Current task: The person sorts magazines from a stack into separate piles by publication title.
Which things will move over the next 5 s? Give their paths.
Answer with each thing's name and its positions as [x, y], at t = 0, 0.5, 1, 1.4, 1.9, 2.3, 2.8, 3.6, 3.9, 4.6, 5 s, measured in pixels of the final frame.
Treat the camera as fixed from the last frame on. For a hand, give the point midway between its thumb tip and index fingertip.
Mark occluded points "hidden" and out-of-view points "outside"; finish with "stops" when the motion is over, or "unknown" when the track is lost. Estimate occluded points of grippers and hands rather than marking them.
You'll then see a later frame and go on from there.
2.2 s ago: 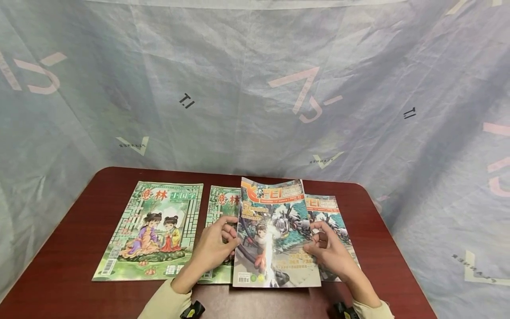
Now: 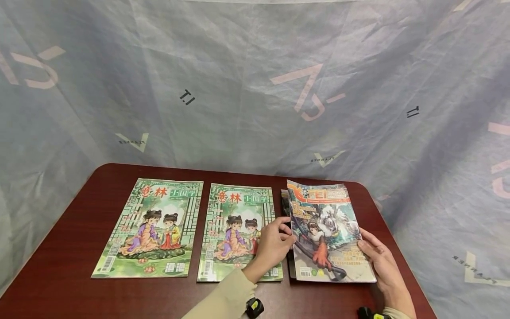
left hand: [296, 229] [295, 229] [295, 232] [296, 236] [299, 239] [300, 240] [300, 241] [283, 235] [248, 233] [222, 224] [212, 222]
right hand: [360, 235] [355, 236] [356, 235] [358, 236] [358, 239] [357, 239] [359, 240] [354, 234] [345, 235] [308, 232] [293, 233]

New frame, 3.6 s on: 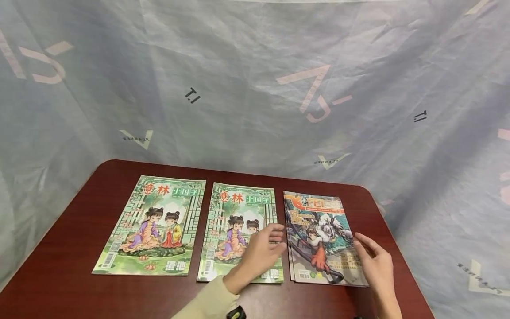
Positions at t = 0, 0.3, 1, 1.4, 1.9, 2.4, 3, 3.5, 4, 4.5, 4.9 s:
left hand: [284, 237] [249, 234] [224, 224] [214, 221] [206, 219] [206, 223] [209, 228] [209, 230] [211, 231] [215, 232] [217, 233]
right hand: [357, 238] [348, 238] [310, 234] [295, 236] [289, 237] [283, 238] [278, 241] [276, 246] [276, 247] [280, 247] [283, 244]

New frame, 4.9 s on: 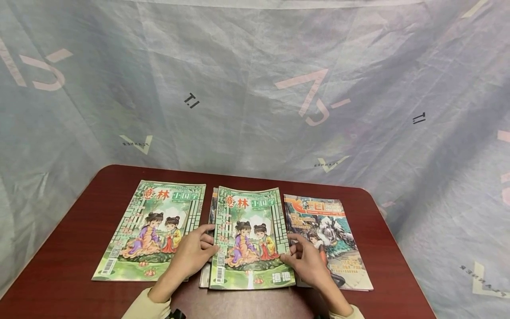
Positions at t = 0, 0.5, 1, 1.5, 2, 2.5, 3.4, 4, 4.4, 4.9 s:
green magazine with two girls: [250, 236] [248, 233] [234, 227] [220, 225] [202, 221] [188, 218] [163, 218] [159, 223] [158, 225] [157, 229]
left hand: [218, 238] [215, 235] [199, 227] [182, 222] [161, 220] [144, 219] [117, 219] [116, 224] [115, 228] [115, 232]
right hand: [284, 247] [282, 244] [267, 242] [252, 240] [233, 237] [218, 234] [193, 234] [188, 237] [187, 240] [189, 244]

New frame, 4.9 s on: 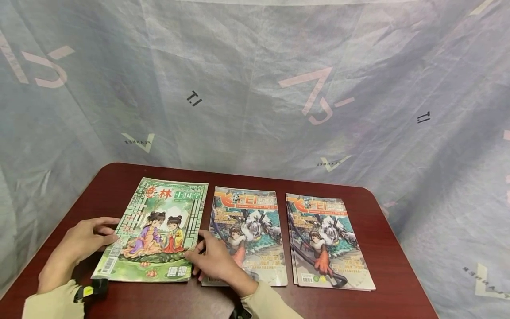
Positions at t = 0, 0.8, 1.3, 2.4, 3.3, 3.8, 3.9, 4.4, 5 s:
left hand: [117, 231] [120, 225] [125, 216] [183, 215] [208, 227] [211, 233] [212, 234] stops
right hand: [191, 243] [193, 246] [196, 242] [241, 233] [276, 233] [279, 238] [278, 238] [277, 243] [278, 244]

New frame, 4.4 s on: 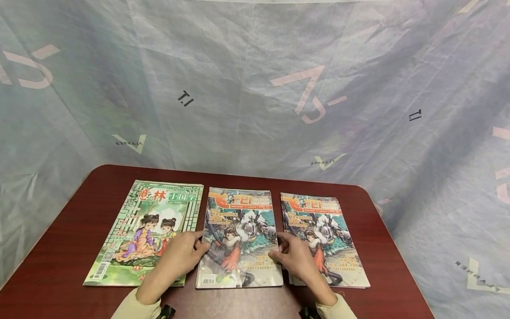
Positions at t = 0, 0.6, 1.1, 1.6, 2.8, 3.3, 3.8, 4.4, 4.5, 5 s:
orange-titled illustrated magazine: [240, 235] [240, 234] [244, 236] [246, 236] [260, 232] [276, 231] [294, 232] [309, 232] [311, 232] [320, 231]
left hand: [209, 239] [208, 238] [210, 242] [211, 242] [225, 241] [242, 239] [259, 240] [275, 240] [278, 240] [288, 237]
right hand: [272, 243] [273, 243] [276, 242] [278, 238] [293, 236] [311, 235] [328, 237] [342, 236] [344, 236] [355, 235]

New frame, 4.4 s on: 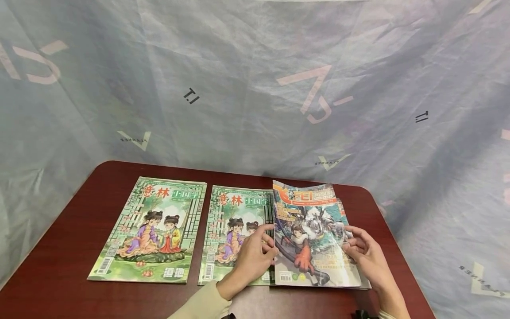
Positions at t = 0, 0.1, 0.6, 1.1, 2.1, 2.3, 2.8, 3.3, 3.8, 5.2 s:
orange-titled illustrated magazine: [312, 232] [314, 232] [323, 231] [329, 233] [326, 237] stops
left hand: [278, 239] [281, 239] [291, 237] [298, 238] [296, 241] [295, 241] [295, 241] [294, 238] [271, 231] [212, 221]
right hand: [345, 237] [347, 237] [359, 236] [364, 238] [360, 243] [360, 243] [361, 243] [364, 241] [359, 235] [292, 232]

